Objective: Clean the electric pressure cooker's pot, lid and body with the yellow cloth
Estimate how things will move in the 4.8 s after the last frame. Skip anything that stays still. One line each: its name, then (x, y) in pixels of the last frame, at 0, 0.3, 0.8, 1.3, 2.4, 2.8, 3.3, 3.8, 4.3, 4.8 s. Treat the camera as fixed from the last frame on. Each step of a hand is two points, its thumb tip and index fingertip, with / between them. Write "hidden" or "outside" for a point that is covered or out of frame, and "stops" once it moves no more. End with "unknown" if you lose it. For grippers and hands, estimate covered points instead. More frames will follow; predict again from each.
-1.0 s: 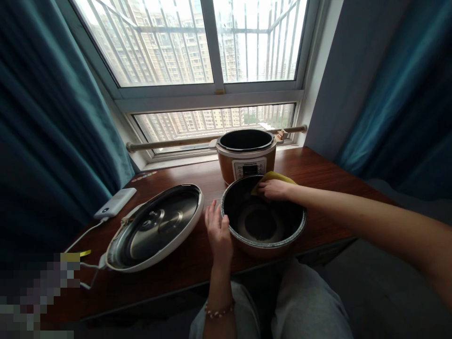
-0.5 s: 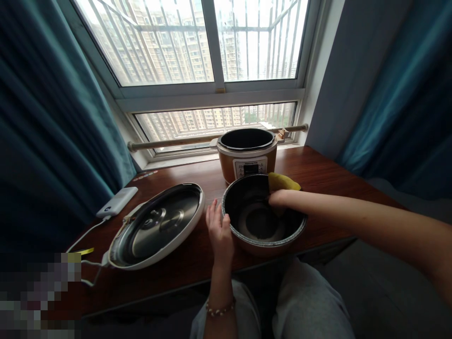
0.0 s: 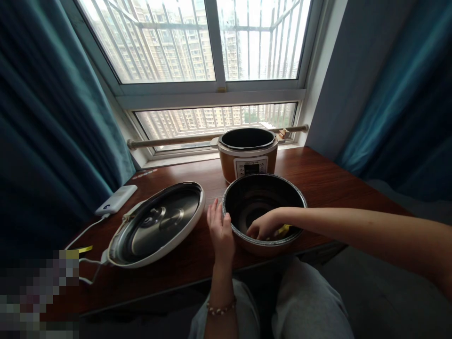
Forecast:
inner cooker pot, black inside and gold outside: (265, 214) (265, 214) (265, 214) (264, 214) (275, 206) (270, 210) (266, 213) stops
yellow cloth with black trim: (281, 230) (282, 226) (270, 209) (257, 227) (249, 245) (252, 237) (243, 233) (235, 205) (253, 186) (252, 188)
left hand: (226, 213)/(224, 201) (226, 214)/(225, 201) (226, 214)/(225, 201) (226, 212)/(225, 202) (203, 270)/(224, 256) (252, 253)/(261, 230) (252, 239)/(258, 240) (229, 202)/(233, 188) (239, 185)/(257, 178) (238, 192)/(251, 186)
right hand: (264, 250)/(250, 249) (279, 241)/(262, 242) (274, 217)/(271, 217) (250, 212)/(256, 222) (266, 229)/(257, 208) (273, 217)/(262, 216) (310, 214)/(305, 200) stops

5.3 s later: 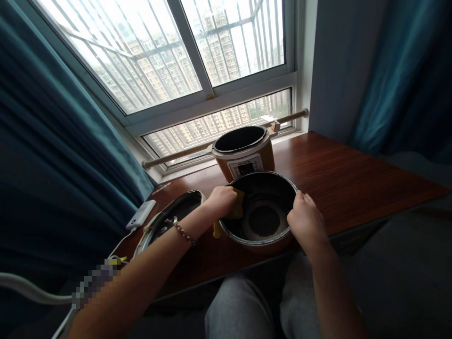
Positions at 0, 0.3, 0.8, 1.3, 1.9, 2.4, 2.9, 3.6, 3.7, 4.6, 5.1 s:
yellow cloth with black trim: (233, 206) (236, 199) (243, 188) (226, 205) (242, 227) (251, 216) (258, 208) (261, 236) (265, 236) (249, 219) (260, 225)
left hand: (233, 204)/(232, 207) (239, 208)/(242, 207) (250, 197)/(258, 199) (251, 221)/(250, 217) (262, 249)/(274, 255) unknown

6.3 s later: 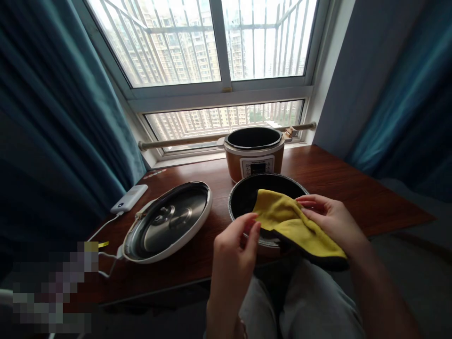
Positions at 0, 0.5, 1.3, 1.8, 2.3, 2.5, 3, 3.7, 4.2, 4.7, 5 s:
yellow cloth with black trim: (295, 226) (290, 248) (283, 189) (260, 182) (287, 230) (263, 232) (242, 190) (284, 249) (313, 198) (355, 204) (321, 228)
left hand: (258, 224)/(258, 218) (241, 218)/(232, 213) (240, 220)/(238, 219) (239, 220)/(239, 220) (240, 219)/(238, 219) (238, 216)/(239, 220) (232, 216)/(237, 217) (227, 220)/(233, 213) (242, 212)/(232, 199) (313, 236)/(303, 243) (314, 232)/(302, 244)
right hand: (298, 209)/(295, 204) (295, 234)/(289, 247) (295, 191)/(295, 195) (265, 183)/(268, 189) (277, 224)/(281, 224) (260, 235)/(260, 238) (235, 178)/(234, 179) (266, 236)/(266, 240) (323, 195)/(323, 193) (377, 212)/(373, 208) (327, 214)/(322, 214)

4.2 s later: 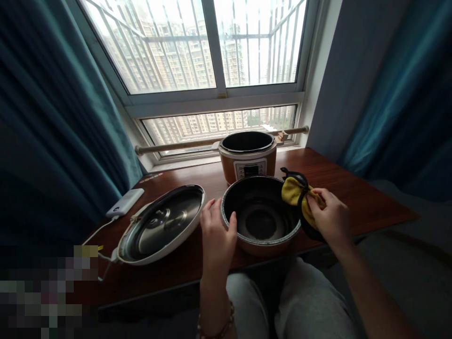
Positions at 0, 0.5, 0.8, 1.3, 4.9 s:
inner cooker pot, black inside and gold outside: (261, 216) (265, 210) (266, 210) (264, 208) (273, 203)
yellow cloth with black trim: (301, 199) (338, 204) (310, 227) (299, 228) (276, 198)
left hand: (233, 213)/(224, 201) (300, 234)/(291, 242) (300, 230)/(290, 243) (281, 224)/(281, 229) (262, 216)/(263, 222)
right hand: (309, 196)/(309, 194) (356, 210)/(353, 207) (315, 214)/(311, 214) (297, 209)/(292, 212) unknown

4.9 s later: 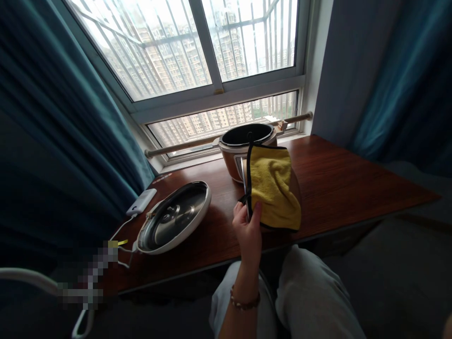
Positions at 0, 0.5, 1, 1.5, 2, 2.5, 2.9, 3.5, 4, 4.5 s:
inner cooker pot, black inside and gold outside: (270, 191) (267, 191) (268, 192) (269, 193) (269, 203) (272, 207) (272, 206) (268, 205) (271, 205) (273, 204)
yellow cloth with black trim: (273, 186) (272, 188) (252, 176) (251, 174) (277, 188) (283, 195) (282, 193) (279, 189) (278, 189) (285, 192)

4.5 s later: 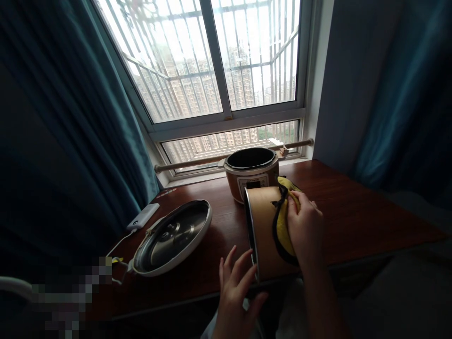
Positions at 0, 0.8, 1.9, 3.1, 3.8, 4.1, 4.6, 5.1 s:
inner cooker pot, black inside and gold outside: (273, 233) (273, 235) (270, 240) (279, 225) (279, 221) (275, 218) (273, 220) (271, 225)
yellow cloth with black trim: (285, 220) (274, 216) (260, 209) (268, 195) (267, 205) (250, 211) (251, 212) (243, 223)
left hand: (259, 286)/(262, 270) (264, 295)/(270, 295) (237, 237)/(247, 218) (281, 225)/(282, 197) (292, 234)/(283, 206) (260, 223)/(250, 203) (260, 229)/(254, 208) (253, 243)/(247, 223)
right hand: (293, 199)/(291, 194) (276, 205)/(270, 199) (289, 211)/(268, 208) (289, 200)/(281, 198) (296, 208)/(282, 210) (291, 206)/(279, 207) (297, 223)/(284, 225) (290, 217)/(279, 222)

